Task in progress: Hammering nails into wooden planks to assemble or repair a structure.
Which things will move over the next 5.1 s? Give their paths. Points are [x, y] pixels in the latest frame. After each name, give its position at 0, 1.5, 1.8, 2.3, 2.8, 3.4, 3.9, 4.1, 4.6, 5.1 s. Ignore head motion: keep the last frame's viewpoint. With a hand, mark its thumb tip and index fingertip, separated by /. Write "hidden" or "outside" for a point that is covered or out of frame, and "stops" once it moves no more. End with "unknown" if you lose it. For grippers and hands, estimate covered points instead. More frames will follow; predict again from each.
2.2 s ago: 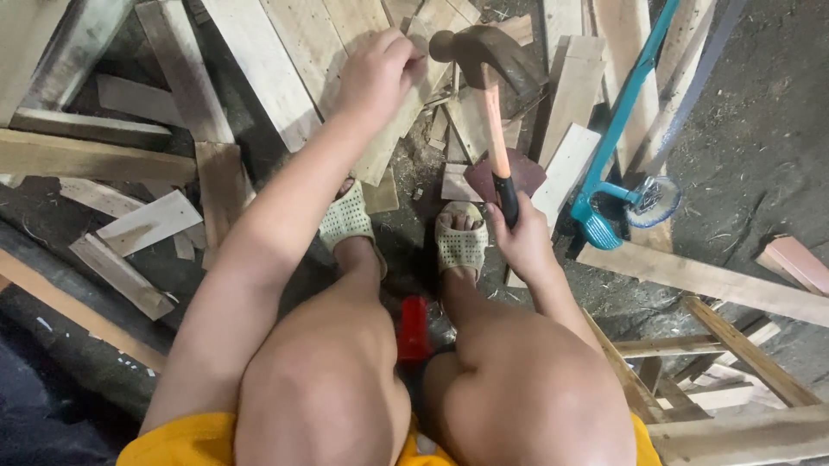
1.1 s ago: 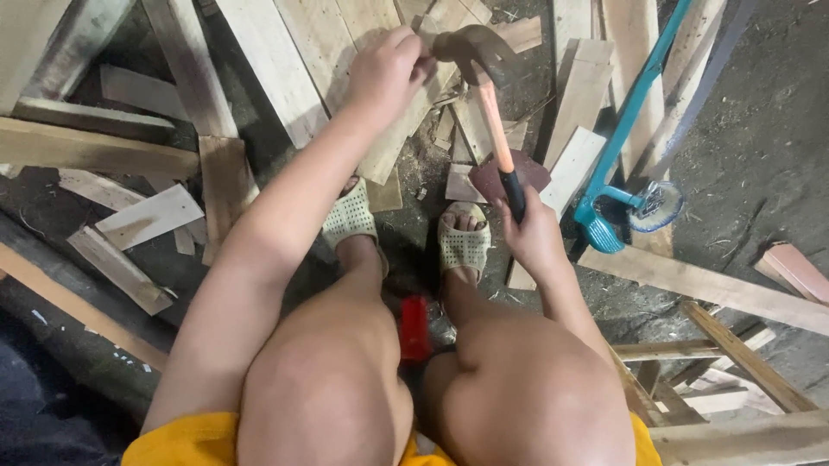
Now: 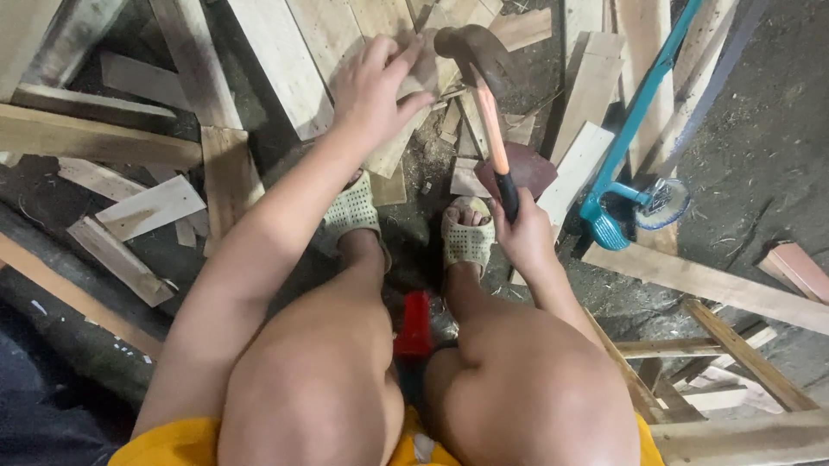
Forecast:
claw hammer with orange and black handle: [488, 110] [496, 106] [498, 106] [503, 103] [498, 105] [500, 106] [507, 101] [523, 101] [506, 105] [495, 109]
narrow wooden slat: [409, 116] [419, 103] [423, 98] [422, 98] [424, 95] [423, 96] [423, 97] [422, 100] [420, 85] [423, 87]
left hand: [434, 102]/[419, 49] [443, 47]/[432, 60] [448, 47]/[435, 56] [447, 46]/[436, 55] [447, 46]/[434, 55] [446, 48]/[438, 51] [453, 50]/[440, 55] [442, 63]/[435, 28] [384, 162]/[393, 172] [389, 157]/[410, 167]

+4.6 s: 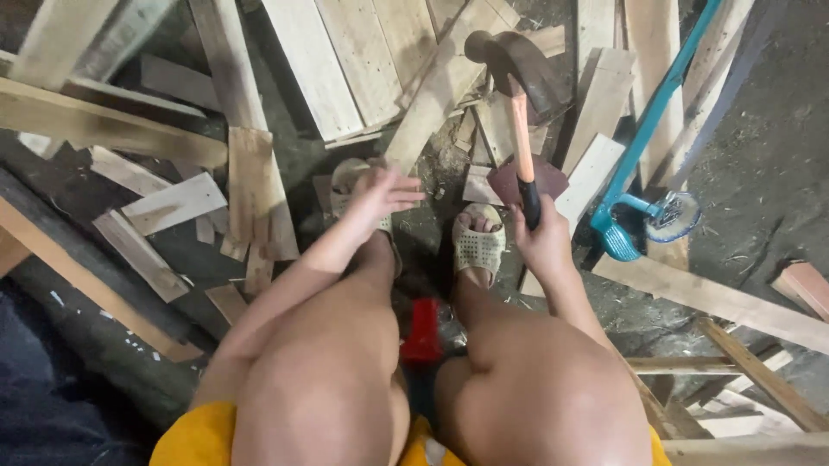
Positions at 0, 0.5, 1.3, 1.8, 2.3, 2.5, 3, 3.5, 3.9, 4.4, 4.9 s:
claw hammer with orange and black handle: [519, 113] [509, 115] [581, 114] [597, 114] [585, 109] [510, 112] [553, 119] [569, 106] [517, 114] [594, 102] [556, 108]
narrow wooden slat: [438, 91] [441, 92] [450, 79] [450, 82] [452, 79] [450, 88] [446, 102] [451, 100] [450, 102] [411, 85] [432, 98]
left hand: [401, 161]/[409, 173] [406, 158]/[426, 169] [412, 157]/[433, 173] [418, 162]/[438, 174] [422, 166]/[439, 172] [421, 168]/[439, 173] [417, 165]/[435, 167] [419, 163]/[440, 168] [420, 163]/[441, 169] [391, 155]/[409, 158] [401, 170]/[421, 171]
right hand: [511, 206]/[524, 208] [514, 208]/[524, 210] [537, 201]/[546, 203] [541, 195]/[549, 199] [531, 202]/[540, 195] [521, 207]/[528, 203] [531, 208]/[535, 217] [543, 208]/[549, 207] [516, 210]/[523, 204] [548, 207]/[552, 217] [528, 210]/[535, 219]

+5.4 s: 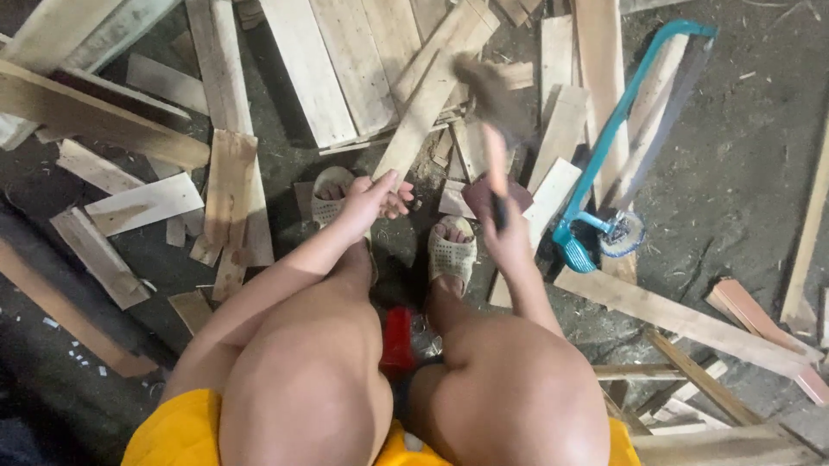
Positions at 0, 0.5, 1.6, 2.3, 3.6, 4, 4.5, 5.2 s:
claw hammer with orange and black handle: [494, 136] [582, 126] [538, 117] [521, 135] [509, 111] [499, 116] [486, 133] [508, 131]
left hand: [395, 172]/[408, 187] [387, 169]/[406, 184] [403, 185]/[417, 193] [384, 156]/[382, 154] [393, 163]/[395, 180] [393, 173]/[393, 182] [399, 174]/[400, 179] [401, 167]/[400, 172]
right hand: [479, 212]/[489, 203] [532, 215]/[533, 221] [507, 213]/[511, 216] [500, 220]/[505, 226] [491, 204]/[499, 201] [491, 204]/[499, 204] [480, 211]/[488, 220] [487, 218]/[494, 225]

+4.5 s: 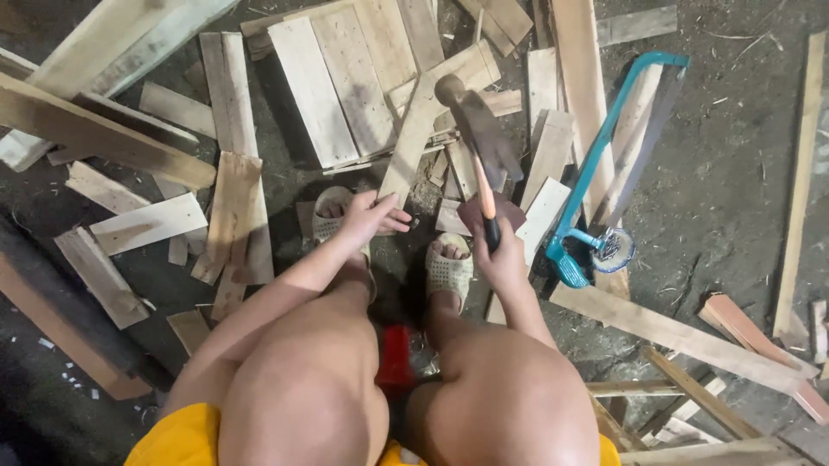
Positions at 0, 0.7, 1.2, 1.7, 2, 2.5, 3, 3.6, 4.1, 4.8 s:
claw hammer with orange and black handle: [478, 155] [498, 153] [499, 163] [506, 153] [507, 147] [506, 143] [504, 147] [533, 153] [529, 157] [477, 152]
right hand: [474, 228]/[482, 236] [480, 234]/[488, 241] [487, 245]/[492, 252] [491, 236]/[497, 241] [491, 234]/[495, 237] [483, 227]/[492, 229] [487, 233]/[495, 234] [493, 225]/[502, 223] [489, 230]/[496, 228] [473, 230]/[482, 235]

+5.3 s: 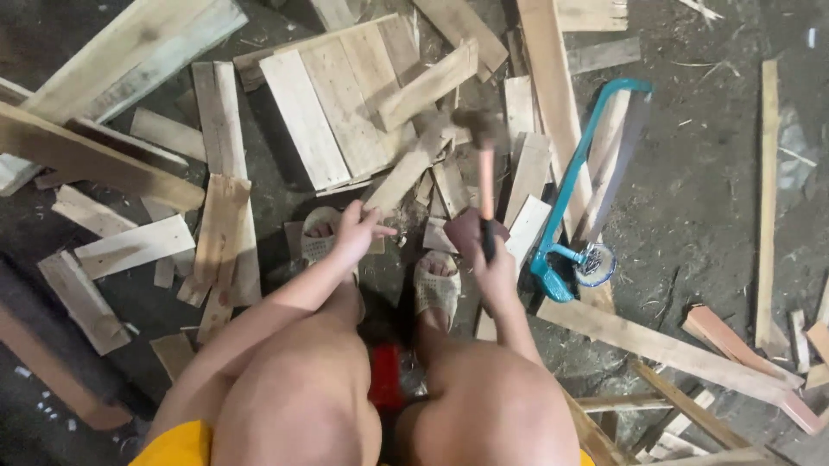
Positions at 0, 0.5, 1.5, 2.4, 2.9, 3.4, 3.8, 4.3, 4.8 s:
claw hammer with orange and black handle: [486, 171] [509, 174] [424, 161] [424, 144] [413, 150] [403, 152] [397, 160] [396, 163] [425, 139]
narrow wooden slat: [411, 166] [407, 152] [346, 161] [346, 161] [346, 165] [348, 160] stops
left hand: [377, 206]/[375, 205] [372, 202]/[373, 199] [340, 216]/[341, 212] [341, 210]/[347, 211] [320, 199]/[337, 203] [314, 196]/[332, 205] [316, 196]/[331, 207] [328, 195]/[341, 207] [343, 202]/[350, 209]
right hand: [472, 245]/[479, 246] [479, 249]/[484, 256] [434, 233]/[440, 233] [427, 234]/[438, 234] [428, 229]/[436, 234] [421, 230]/[431, 228] [412, 234]/[421, 232] [414, 233]/[422, 232] [426, 228]/[433, 231]

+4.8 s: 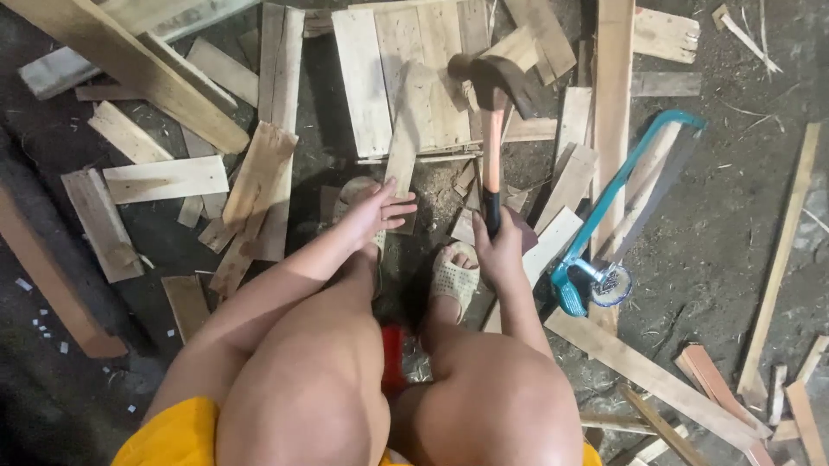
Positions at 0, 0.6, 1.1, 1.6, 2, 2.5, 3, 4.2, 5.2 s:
claw hammer with orange and black handle: [492, 129] [496, 126] [486, 129] [475, 129] [451, 123] [454, 127] [454, 132] [431, 138] [434, 139]
left hand: [396, 176]/[395, 185] [399, 188]/[395, 192] [403, 192]/[392, 188] [405, 204]/[398, 196] [407, 204]/[398, 196] [411, 196]/[402, 190] stops
right hand: [473, 218]/[479, 222] [476, 217]/[480, 220] [473, 213]/[477, 222] [463, 211]/[469, 213] [450, 214]/[458, 206] [450, 215]/[457, 213] [448, 221]/[453, 228] [438, 213]/[447, 213] [437, 216]/[447, 217]

